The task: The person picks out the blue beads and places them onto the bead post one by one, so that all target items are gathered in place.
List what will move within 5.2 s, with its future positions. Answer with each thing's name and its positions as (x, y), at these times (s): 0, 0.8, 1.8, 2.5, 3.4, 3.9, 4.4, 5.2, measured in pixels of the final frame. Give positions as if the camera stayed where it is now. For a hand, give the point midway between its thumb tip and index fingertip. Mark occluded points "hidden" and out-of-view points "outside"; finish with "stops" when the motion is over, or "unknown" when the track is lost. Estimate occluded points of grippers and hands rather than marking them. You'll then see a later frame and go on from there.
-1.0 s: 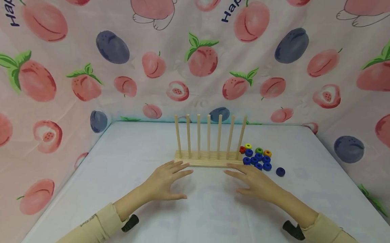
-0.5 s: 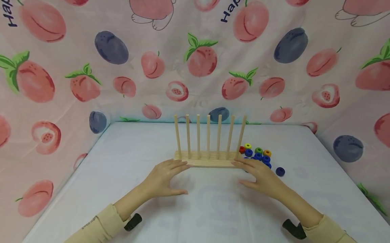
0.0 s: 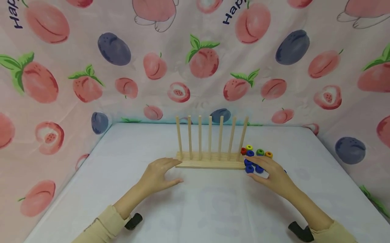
blue bead: (269, 168) (269, 168) (269, 168) (269, 168) (268, 166) (267, 164) (260, 165) (248, 163)
left hand: (183, 171) (171, 164) (182, 161) stops
right hand: (249, 167) (266, 166) (271, 169) (268, 170) (267, 167) (266, 165) (260, 165) (248, 163)

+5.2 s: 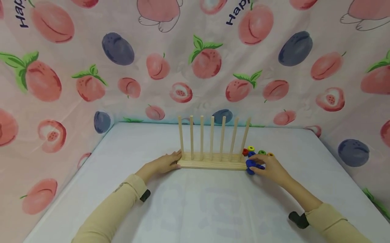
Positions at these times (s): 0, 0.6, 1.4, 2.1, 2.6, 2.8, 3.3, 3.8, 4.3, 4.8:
blue bead: (250, 163) (240, 161) (228, 157) (217, 156) (210, 152) (207, 150) (202, 148) (198, 141) (193, 134) (192, 128)
right hand: (250, 164) (240, 160) (227, 157) (216, 156) (210, 153) (206, 151) (202, 149) (199, 142) (194, 135) (193, 129)

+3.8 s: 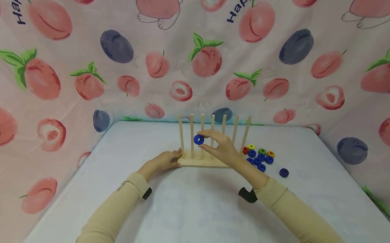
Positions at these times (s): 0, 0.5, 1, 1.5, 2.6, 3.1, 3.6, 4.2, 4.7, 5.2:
blue bead: (199, 140) (194, 133) (192, 127) (192, 121) (193, 110) (192, 111) (192, 114) (193, 156) stops
right hand: (199, 141) (195, 134) (194, 127) (193, 122) (193, 110) (193, 111) (193, 113) (193, 112) (193, 112) (196, 112)

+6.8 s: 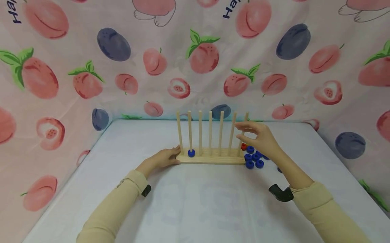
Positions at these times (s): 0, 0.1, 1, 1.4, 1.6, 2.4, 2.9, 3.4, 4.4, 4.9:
blue bead: (260, 164) (260, 164) (260, 164) (260, 164) (260, 164) (260, 164) (259, 164) (259, 164) (256, 162) (243, 159)
right hand: (237, 131) (240, 133) (250, 142) (253, 147) (255, 149) (259, 157) (261, 163) (260, 164) (258, 163) (244, 157)

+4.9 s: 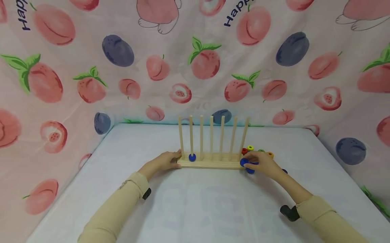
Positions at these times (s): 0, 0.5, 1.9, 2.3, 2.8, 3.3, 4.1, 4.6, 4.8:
blue bead: (244, 163) (232, 160) (207, 156) (203, 152) (198, 144) (195, 136) (191, 121) (192, 115) (192, 113)
right hand: (245, 162) (233, 159) (208, 156) (204, 152) (199, 144) (196, 137) (192, 120) (193, 115) (192, 113)

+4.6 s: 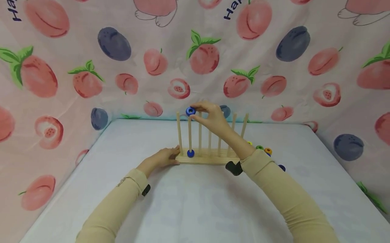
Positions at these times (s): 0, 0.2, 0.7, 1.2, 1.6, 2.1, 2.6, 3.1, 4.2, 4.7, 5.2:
blue bead: (191, 111) (191, 109) (190, 109) (190, 108) (190, 109) (191, 150) stops
right hand: (192, 112) (191, 109) (191, 108) (190, 108) (190, 109) (190, 109) (191, 108) (191, 108) (198, 109) (203, 114) (211, 124)

